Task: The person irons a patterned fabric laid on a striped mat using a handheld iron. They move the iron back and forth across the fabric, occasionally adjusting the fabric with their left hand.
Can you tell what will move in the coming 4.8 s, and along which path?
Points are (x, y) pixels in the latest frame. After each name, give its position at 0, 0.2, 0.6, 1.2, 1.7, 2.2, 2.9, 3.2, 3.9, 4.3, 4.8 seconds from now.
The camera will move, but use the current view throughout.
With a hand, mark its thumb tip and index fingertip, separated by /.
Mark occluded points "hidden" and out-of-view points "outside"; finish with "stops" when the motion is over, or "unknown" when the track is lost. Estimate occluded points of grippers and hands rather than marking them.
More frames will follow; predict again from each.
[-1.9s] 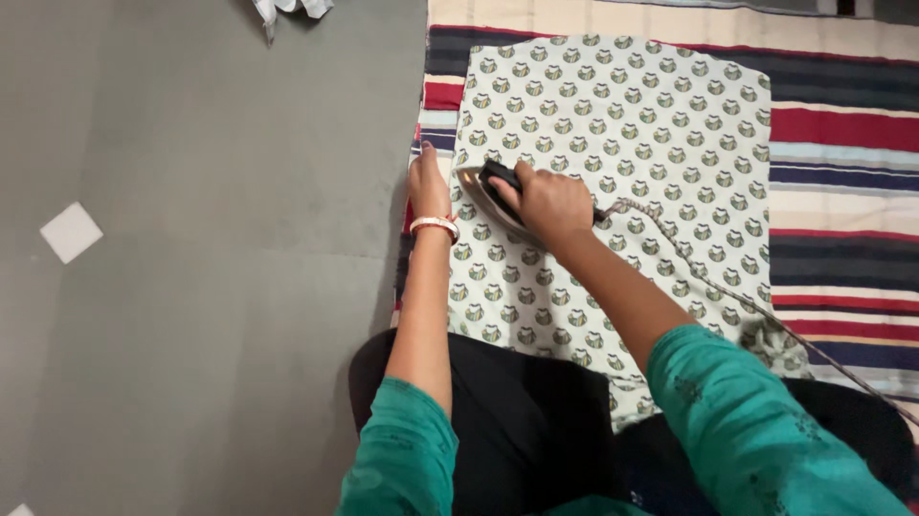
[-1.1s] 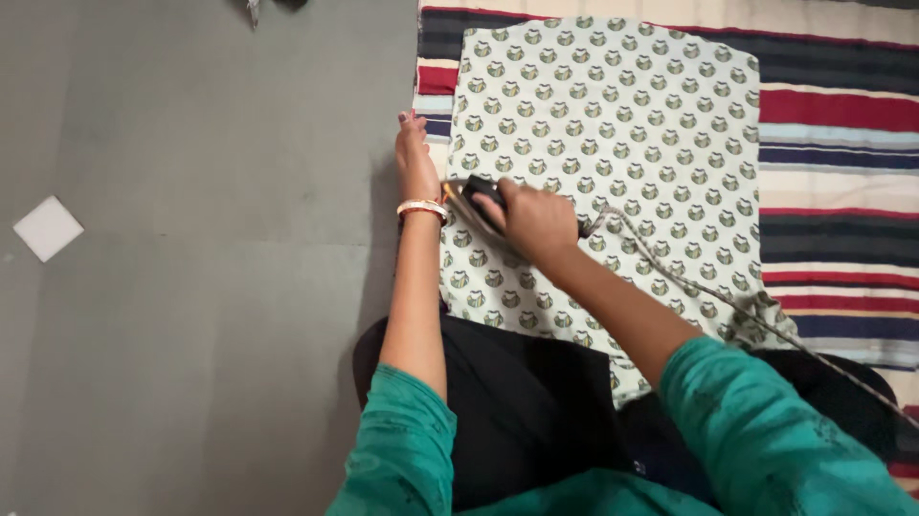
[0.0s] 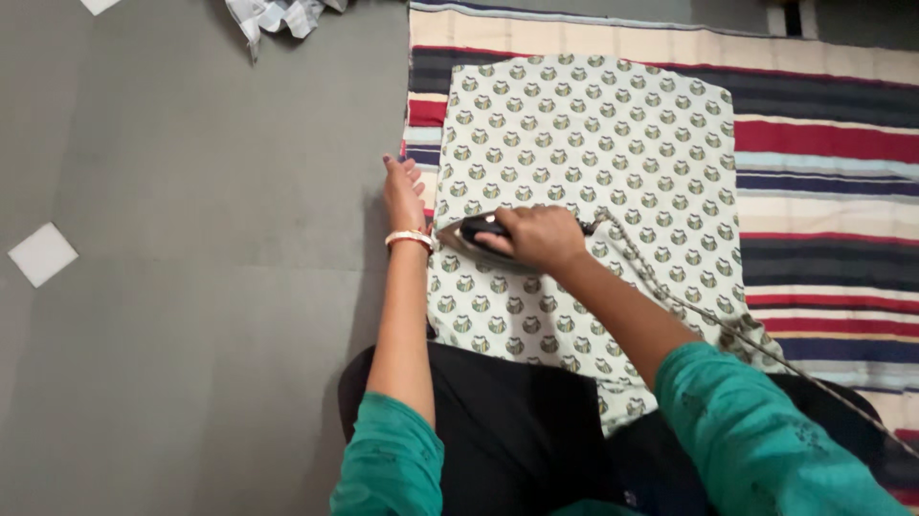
black and silver corded iron: (505, 241) (505, 195) (503, 129) (538, 82) (541, 166) (539, 273) (588, 235) (592, 168) (599, 228) (603, 265) (607, 148)
left hand: (386, 160)/(410, 160) (401, 165)/(403, 165) (494, 179)/(470, 168) (519, 221)/(474, 183) (489, 177)/(479, 173) (460, 164)/(466, 183) (519, 211)/(487, 181) (525, 221)/(499, 186) (517, 245)/(497, 204) (530, 243)/(484, 208) (542, 256)/(498, 211)
right hand: (480, 238)/(510, 227) (482, 186)/(512, 181) (481, 100)/(510, 102) (525, 35)/(554, 51) (532, 127)/(561, 136) (519, 249)/(547, 249) (576, 212)/(605, 216) (585, 133)/(614, 144) (593, 197)/(620, 208) (585, 239)/(616, 244) (591, 112)/(621, 122)

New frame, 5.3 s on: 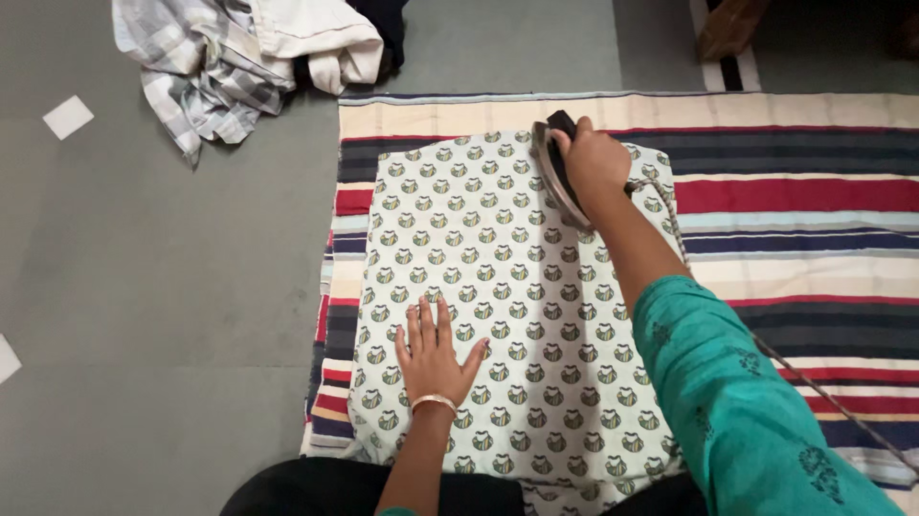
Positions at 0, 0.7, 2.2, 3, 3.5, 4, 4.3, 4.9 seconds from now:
black and silver corded iron: (572, 172) (597, 294) (642, 221) (628, 375) (563, 348) (567, 262) (616, 245) (674, 326)
left hand: (484, 341)/(437, 298) (490, 351)/(441, 309) (502, 331)/(484, 289) (507, 361)/(468, 317) (509, 337)/(475, 312) (517, 348)/(485, 299) stops
right hand: (554, 131)/(584, 138) (592, 254)/(606, 260) (646, 169)/(661, 183) (616, 337)/(631, 340) (546, 308)/(564, 313) (554, 221)/(569, 234) (611, 199)/(620, 219) (680, 279)/(682, 301)

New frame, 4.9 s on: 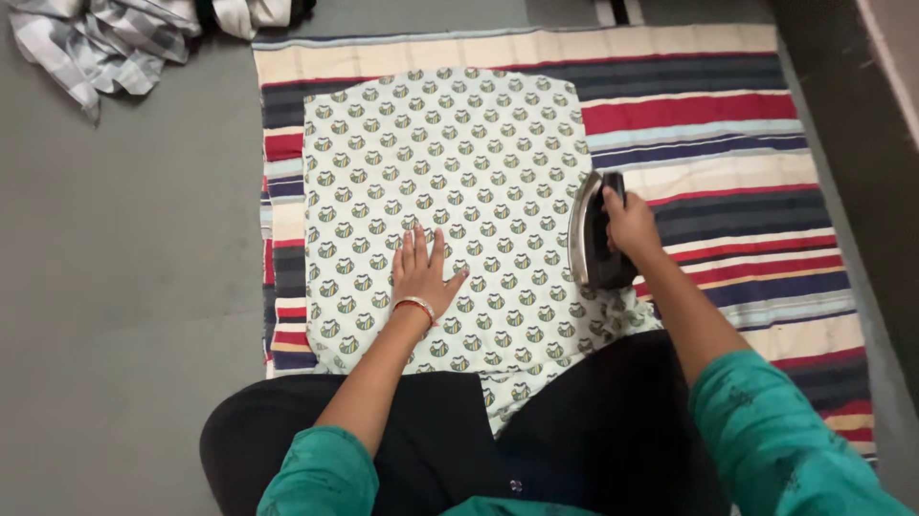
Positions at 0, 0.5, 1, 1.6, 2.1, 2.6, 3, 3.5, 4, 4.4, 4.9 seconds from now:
black and silver corded iron: (602, 234) (561, 267) (521, 302) (490, 221) (481, 178) (499, 267) (515, 315) (498, 252) (497, 159) (496, 185) (520, 281)
left hand: (466, 271)/(436, 228) (477, 292)/(441, 239) (456, 280)/(429, 239) (451, 268)/(432, 232) (455, 263)/(427, 229) (454, 245)/(416, 221) (444, 238)/(416, 227) (424, 227)/(391, 221) (476, 265)/(432, 225) (478, 262)/(431, 228) (473, 253)/(424, 223)
right hand: (605, 190)/(608, 211) (550, 227)/(564, 233) (505, 269)/(523, 274) (476, 183)/(494, 194) (467, 142)/(490, 143) (486, 238)/(505, 232) (498, 302)/(519, 291) (474, 242)/(500, 229) (482, 126)/(508, 126) (480, 162)/(506, 161) (499, 264)/(525, 262)

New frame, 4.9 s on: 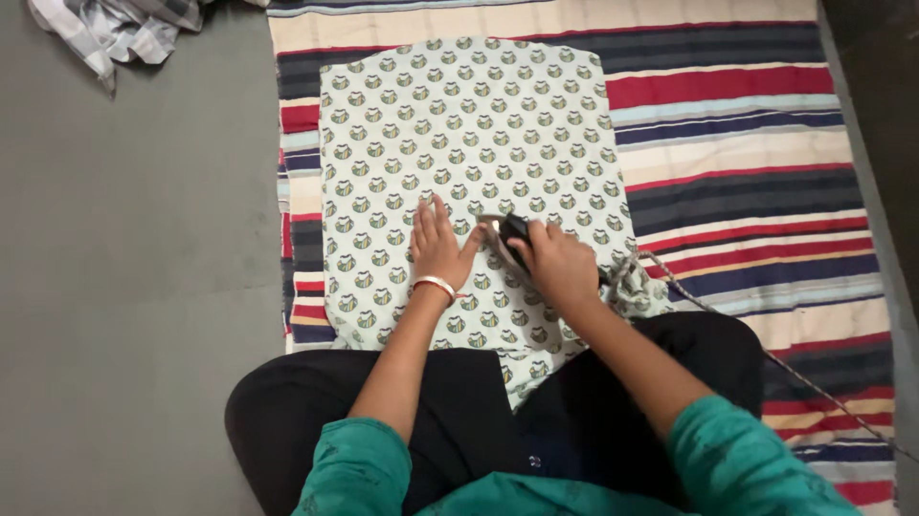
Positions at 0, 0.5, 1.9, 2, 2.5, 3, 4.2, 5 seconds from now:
black and silver corded iron: (531, 258) (542, 268) (571, 195) (570, 211) (557, 274) (528, 216) (474, 305) (396, 184)
left hand: (483, 228)/(433, 197) (477, 224)/(433, 200) (476, 247)/(457, 204) (471, 238)/(457, 204) (476, 235)/(458, 207) (437, 199)/(431, 190) (406, 172)/(399, 161) (318, 151)/(318, 136)
right hand: (511, 241)/(538, 239) (516, 271)/(539, 251) (551, 184)/(579, 175) (549, 206)/(577, 196) (532, 304)/(554, 280) (507, 207)/(535, 200) (441, 317)/(472, 300) (362, 185)/(392, 172)

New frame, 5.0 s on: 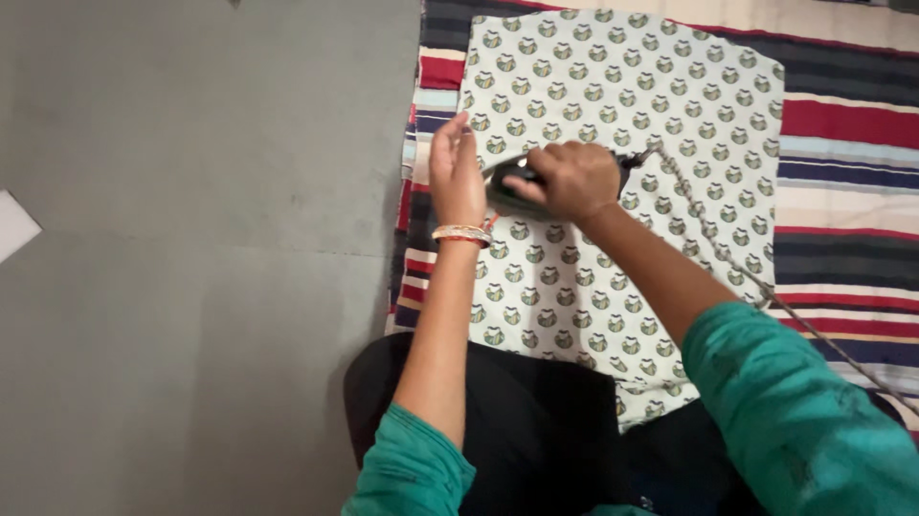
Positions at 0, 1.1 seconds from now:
black and silver corded iron: (543, 186) (526, 304)
right hand: (507, 179)/(541, 172) (483, 311)/(513, 295)

